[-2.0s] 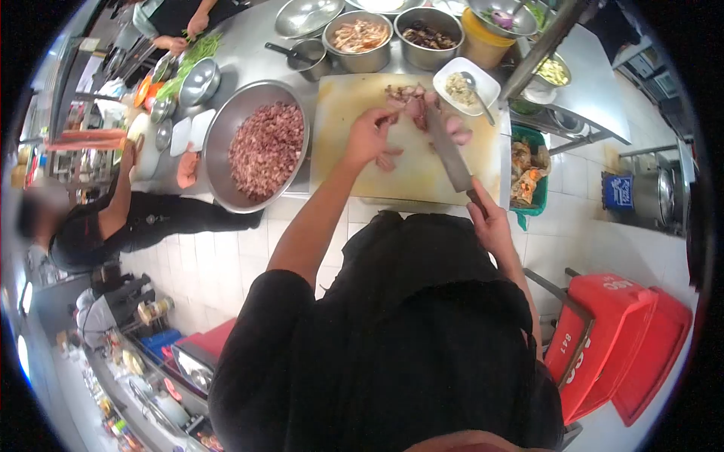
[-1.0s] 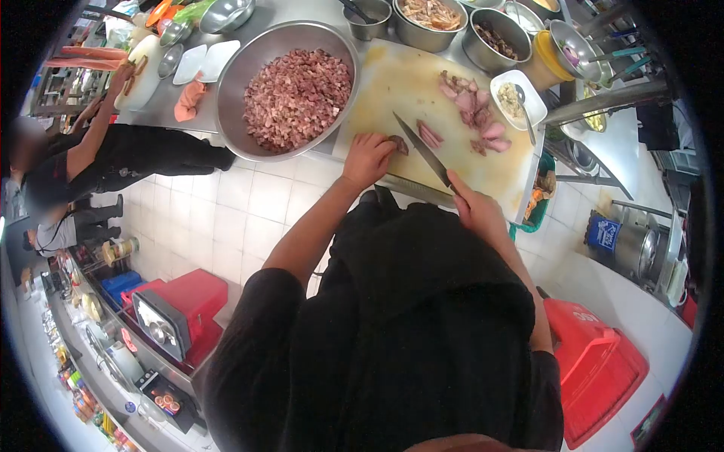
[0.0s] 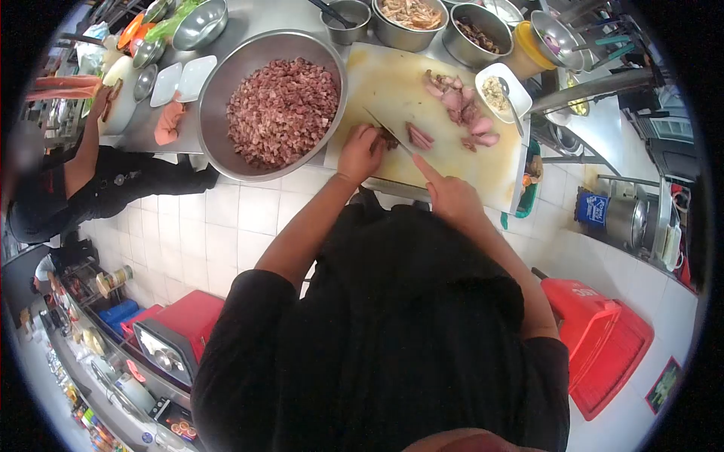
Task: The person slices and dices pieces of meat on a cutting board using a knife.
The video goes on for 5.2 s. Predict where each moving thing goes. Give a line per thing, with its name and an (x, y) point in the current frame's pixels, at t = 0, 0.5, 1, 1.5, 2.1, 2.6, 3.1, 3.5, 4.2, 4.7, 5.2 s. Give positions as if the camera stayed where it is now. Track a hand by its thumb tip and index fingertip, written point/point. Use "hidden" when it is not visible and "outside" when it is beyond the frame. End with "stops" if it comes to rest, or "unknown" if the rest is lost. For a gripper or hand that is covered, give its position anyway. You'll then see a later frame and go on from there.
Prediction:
chef's knife: (402, 146) (398, 138) (394, 138) (412, 136) (446, 169) (467, 149) (461, 149) (458, 149) (439, 123) (438, 129) (428, 135)
piece of pink meat: (387, 138) (388, 143) (392, 140) (391, 145) (412, 137) (433, 154) (431, 151) (426, 152) (426, 148) stops
left hand: (381, 140)/(380, 136) (383, 138)/(383, 133) (383, 142)/(384, 136) (386, 140)/(385, 136) (415, 144)/(411, 133) (439, 165)/(436, 142) (428, 163)/(433, 138) (424, 163)/(428, 140) (422, 163)/(424, 144) (425, 156)/(427, 143) (427, 154)/(428, 142)
right hand: (429, 187)/(419, 153) (424, 176)/(418, 148) (425, 183)/(413, 150) (436, 176)/(433, 147) (462, 209)/(465, 179) (476, 191)/(483, 162) (475, 190)/(477, 162) (472, 190)/(474, 161) (458, 169)/(458, 141) (457, 173)/(455, 145) (447, 174)/(442, 147)

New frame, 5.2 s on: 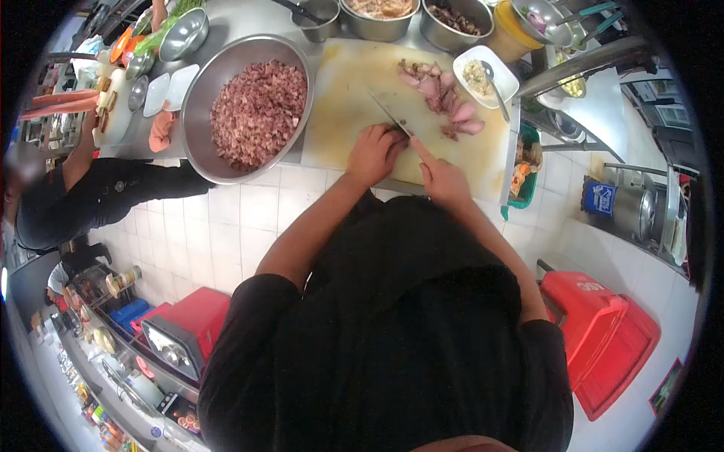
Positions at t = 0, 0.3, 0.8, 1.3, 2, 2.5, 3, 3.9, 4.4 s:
chef's knife: (402, 127) (402, 130) (406, 141) (404, 137) (389, 126) (400, 147) (387, 126) (383, 128) (388, 141)
left hand: (402, 146)/(402, 134) (399, 147)/(396, 135) (398, 144)/(394, 135) (394, 144)/(392, 132) (391, 144)/(390, 135) (387, 145)/(386, 138) (388, 140)/(386, 131) (381, 142)/(382, 136) (378, 146)/(378, 138)
right hand: (424, 166)/(417, 138) (431, 174)/(422, 144) (435, 186)/(425, 156) (432, 183)/(425, 151) (417, 172)/(410, 142) (429, 193)/(420, 161) (417, 173)/(409, 145) (410, 176)/(403, 144) (418, 187)/(407, 156)

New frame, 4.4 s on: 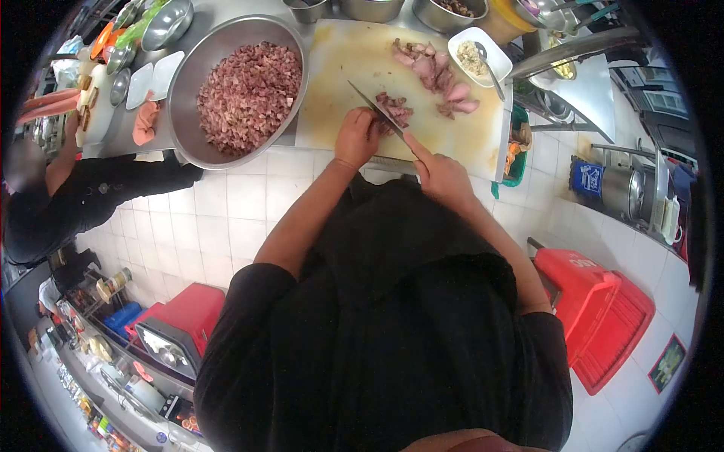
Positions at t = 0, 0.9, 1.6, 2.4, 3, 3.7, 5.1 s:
chef's knife: (387, 119) (376, 113) (368, 104) (359, 104) (358, 105) (374, 100) (362, 106)
left hand: (375, 125)/(375, 117) (370, 127)/(371, 121) (368, 126)/(369, 118) (356, 132)/(356, 126) (356, 133)/(358, 128) (355, 126)/(359, 122) (338, 121)/(338, 108)
right hand: (419, 164)/(407, 133) (405, 153)/(393, 122) (393, 128)/(383, 99) (382, 141)/(376, 110) (379, 146)/(375, 115) (392, 141)/(391, 108) (384, 148)/(378, 117)

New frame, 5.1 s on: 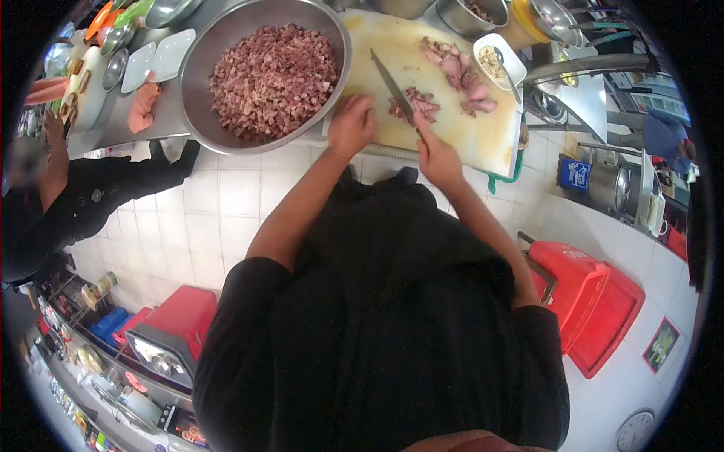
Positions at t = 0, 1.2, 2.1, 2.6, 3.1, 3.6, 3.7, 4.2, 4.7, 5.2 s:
chef's knife: (400, 98) (443, 98) (434, 133) (422, 125) (345, 71) (434, 86) (425, 102) (449, 155) (396, 132) (393, 121)
piece of pink meat: (414, 106) (414, 106) (428, 107) (420, 97) (280, 52) hidden hidden hidden hidden hidden
left hand: (372, 111)/(374, 98) (382, 117)/(381, 98) (440, 114)/(437, 92) (430, 95)/(431, 84) (293, 37)/(288, 28) (290, 48)/(286, 35) (314, 53)/(310, 39) (392, 104)/(393, 88) (407, 90)/(406, 71) (344, 33)/(344, 8)
right hand: (419, 141)/(417, 111) (462, 145)/(461, 120) (431, 166)/(440, 147) (417, 154)/(428, 132) (375, 130)/(374, 87) (456, 127)/(450, 104) (455, 143)/(446, 119) (458, 193)/(458, 175) (406, 164)/(406, 144) (425, 174)/(420, 138)

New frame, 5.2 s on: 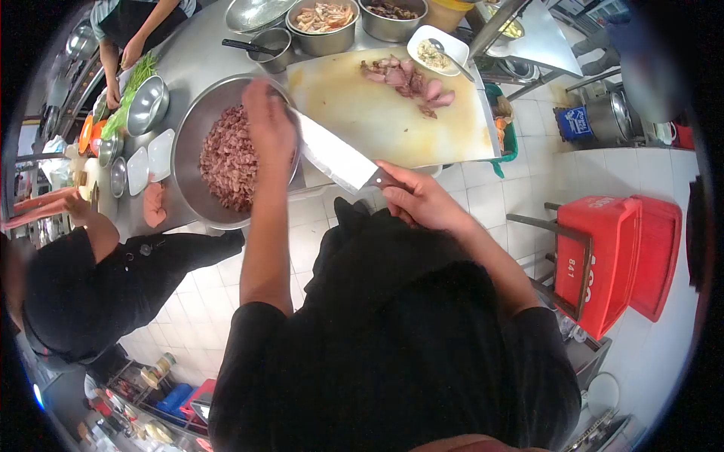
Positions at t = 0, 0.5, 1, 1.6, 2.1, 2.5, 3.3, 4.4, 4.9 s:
chef's knife: (342, 158) (434, 143) (484, 134) (492, 129) (484, 120) (460, 117) (446, 129) (445, 126) (442, 131)
small browned piece of meat: (428, 112) (428, 112) (428, 112) (429, 111) (391, 119) (384, 130) stops
left hand: (277, 100)/(267, 79) (291, 104)/(279, 88) (416, 117)/(419, 101) (424, 115)/(426, 112) (383, 122)/(387, 116) (373, 133)/(378, 125) (371, 133)/(375, 121) (370, 134)/(373, 128) (371, 134)/(375, 128)
right hand: (386, 193)/(373, 163) (454, 186)/(456, 161) (492, 178)/(495, 158) (502, 173)/(503, 150) (496, 165)/(497, 141) (478, 163)/(477, 140) (462, 168)/(464, 145) stops

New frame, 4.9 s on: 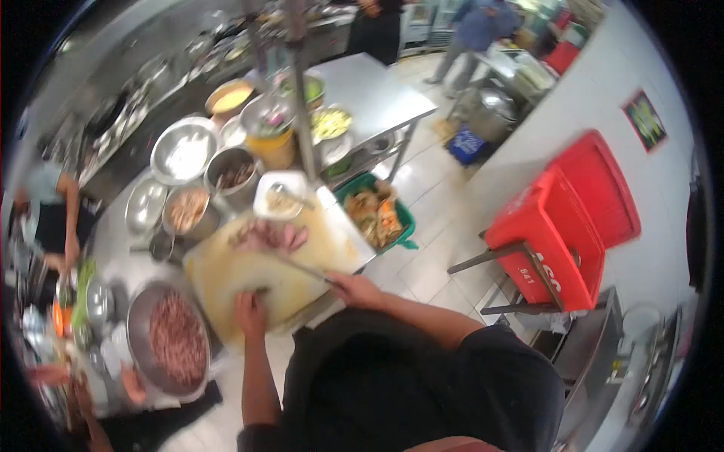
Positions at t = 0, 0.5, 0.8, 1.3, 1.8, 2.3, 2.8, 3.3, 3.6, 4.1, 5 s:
chef's knife: (305, 270) (258, 277) (223, 278) (235, 289) (233, 280) (231, 289) (237, 276) (242, 271) (247, 275) (250, 268) (241, 273)
left hand: (255, 298)/(255, 292) (246, 299)/(243, 297) (237, 300)/(234, 299) (250, 299)/(247, 297) (253, 299)/(251, 299) (248, 298)/(246, 296) (253, 297)/(251, 296) (260, 296)/(259, 296) (261, 299)/(259, 298) (263, 296)/(257, 292) (265, 293)/(264, 293)
right hand: (333, 290)/(326, 273) (298, 297)/(281, 279) (261, 297)/(242, 280) (271, 297)/(251, 284) (267, 296)/(249, 280) (267, 299)/(247, 287) (267, 291)/(251, 274) (275, 292)/(258, 273) (279, 291)/(262, 275) (281, 288)/(266, 269) (278, 294)/(260, 277)

